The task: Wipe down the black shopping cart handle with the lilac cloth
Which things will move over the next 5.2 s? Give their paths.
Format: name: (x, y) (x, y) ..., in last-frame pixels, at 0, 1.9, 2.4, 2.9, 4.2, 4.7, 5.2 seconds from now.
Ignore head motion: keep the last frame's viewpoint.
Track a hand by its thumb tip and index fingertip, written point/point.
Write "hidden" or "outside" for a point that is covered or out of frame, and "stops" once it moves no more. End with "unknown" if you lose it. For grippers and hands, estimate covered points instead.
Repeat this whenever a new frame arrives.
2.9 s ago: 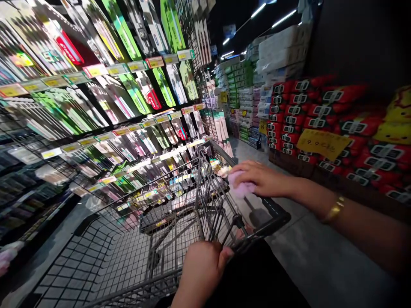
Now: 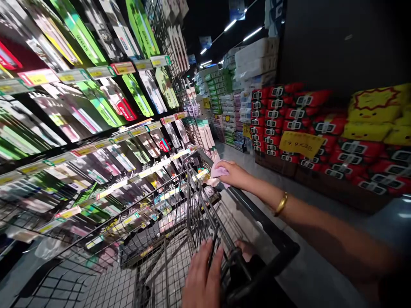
lilac cloth: (219, 170) hidden (269, 224) (216, 250) (187, 271) (183, 275) (183, 290)
black wire shopping cart: (164, 252) outside (137, 306) (138, 303) outside outside outside
left hand: (245, 299)/(228, 250) (285, 294)/(262, 283) (182, 285)/(179, 265) (166, 280)/outside (165, 269)/(165, 283) (157, 271)/(161, 265) (192, 301)/(181, 259)

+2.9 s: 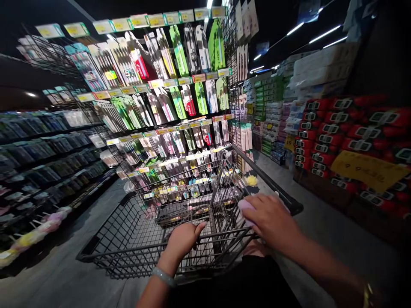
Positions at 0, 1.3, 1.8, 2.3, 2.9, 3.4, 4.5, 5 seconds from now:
lilac cloth: (247, 211) (219, 222) (218, 221) (218, 228) (220, 225) (211, 225) (216, 231) (225, 219)
black wire shopping cart: (189, 222) (181, 230) (182, 231) (185, 232) (189, 228) (192, 228) (193, 223) (199, 217)
left hand: (206, 220)/(196, 245) (203, 217)/(199, 228) (201, 213)/(200, 214) (225, 233)/(219, 209) (224, 236)/(220, 220) (215, 231)/(212, 222) (218, 236)/(216, 222) (226, 229)/(227, 215)
right hand: (251, 215)/(244, 210) (220, 225)/(214, 219) (221, 232)/(212, 228) (222, 241)/(214, 216) (219, 210)/(226, 215) (223, 210)/(229, 214) (228, 208)/(233, 212) (234, 203)/(239, 205)

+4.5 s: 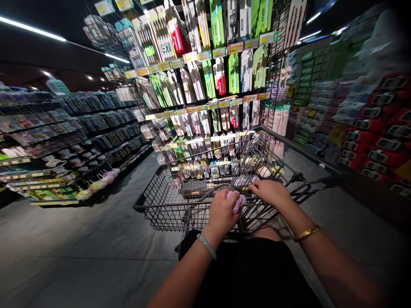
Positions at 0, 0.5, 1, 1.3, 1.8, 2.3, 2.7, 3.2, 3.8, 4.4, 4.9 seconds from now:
lilac cloth: (237, 202) (247, 195) (244, 192) (240, 190) (241, 186) (236, 189) (225, 191) (212, 192) (204, 196) (195, 196) (187, 200)
black wire shopping cart: (215, 192) (221, 189) (226, 187) (228, 186) (229, 187) (233, 186) (232, 187) (235, 186) (233, 189) stops
left hand: (239, 206)/(239, 194) (247, 203)/(249, 191) (242, 197)/(246, 187) (240, 195)/(239, 184) (239, 190)/(239, 181) (235, 194)/(236, 187) (227, 196)/(225, 188) (215, 197)/(213, 188) (205, 198)/(204, 191) (196, 196)/(194, 191) (187, 198)/(187, 194)
right hand: (251, 185)/(255, 191) (257, 183)/(262, 186) (266, 179)/(269, 180) (269, 175)/(273, 180) (244, 180)/(251, 184) (248, 181)/(252, 186) (248, 181)/(251, 186) (224, 185)/(232, 192) (228, 186)/(235, 192) (211, 190)/(222, 196) unknown

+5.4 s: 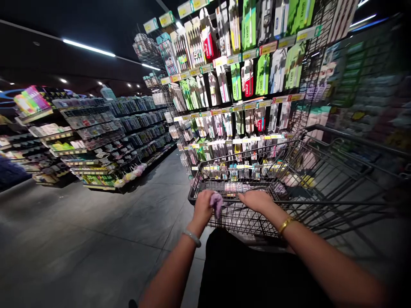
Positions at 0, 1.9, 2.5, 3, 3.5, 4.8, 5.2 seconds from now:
lilac cloth: (216, 203) (212, 200) (218, 201) (198, 201) (225, 200) (211, 201) (196, 198)
black wire shopping cart: (256, 195) (255, 191) (256, 195) (252, 193) (249, 190) stops
left hand: (210, 204)/(217, 196) (211, 203)/(215, 194) (221, 203)/(222, 196) (197, 204)/(203, 199) (222, 202)/(228, 197) (208, 202)/(212, 197) (194, 198)/(198, 192)
right hand: (239, 194)/(248, 201) (237, 192)/(245, 200) (236, 194)/(244, 200) (235, 193)/(243, 200) (232, 192)/(239, 197) (231, 192)/(240, 201) (232, 192)/(241, 202)

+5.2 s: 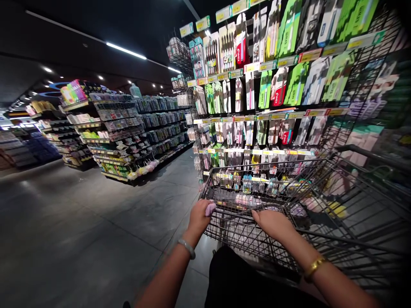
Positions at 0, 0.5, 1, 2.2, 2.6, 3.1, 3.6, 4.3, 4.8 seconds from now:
lilac cloth: (210, 209) (234, 221) (229, 214) (241, 214) (246, 213) (275, 217) (268, 223) (275, 224) (307, 228)
left hand: (208, 209)/(213, 203) (236, 223)/(241, 217) unknown
right hand: (253, 210)/(261, 223) (253, 211)/(262, 222) (229, 227)/(225, 197) (244, 220)/(242, 213) (247, 217)/(247, 215) (278, 224)/(275, 220) (275, 231)/(268, 220) (283, 234)/(275, 225) (308, 233)/(302, 227)

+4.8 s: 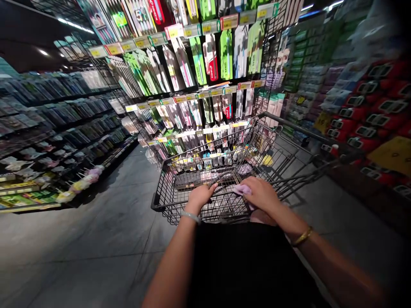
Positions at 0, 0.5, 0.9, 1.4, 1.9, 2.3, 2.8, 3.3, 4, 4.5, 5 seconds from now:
lilac cloth: (242, 189) (255, 187) (245, 188) (247, 186) (261, 184) (252, 186) (262, 184) (266, 182) (247, 187) (242, 189) (258, 188)
black wire shopping cart: (222, 181) (220, 180) (218, 179) (216, 180) (215, 181) (214, 181) (212, 183) stops
left hand: (217, 182)/(210, 196) (221, 190)/(218, 192) (225, 189)/(220, 194) (220, 189)/(216, 194) (233, 188)/(228, 192) (232, 188)/(227, 193) (228, 188)/(225, 193) (225, 188)/(222, 194) (223, 188)/(220, 194) (224, 189)/(220, 195) (233, 186)/(231, 179)
right hand: (243, 193)/(239, 189) (256, 191)/(249, 184) (256, 194)/(244, 186) (257, 192)/(245, 186) (268, 187)/(259, 182) (262, 194)/(251, 188) (272, 190)/(261, 183) (274, 188)/(262, 181) (258, 193)/(245, 185) (256, 197)/(242, 193) (266, 195)/(254, 189)

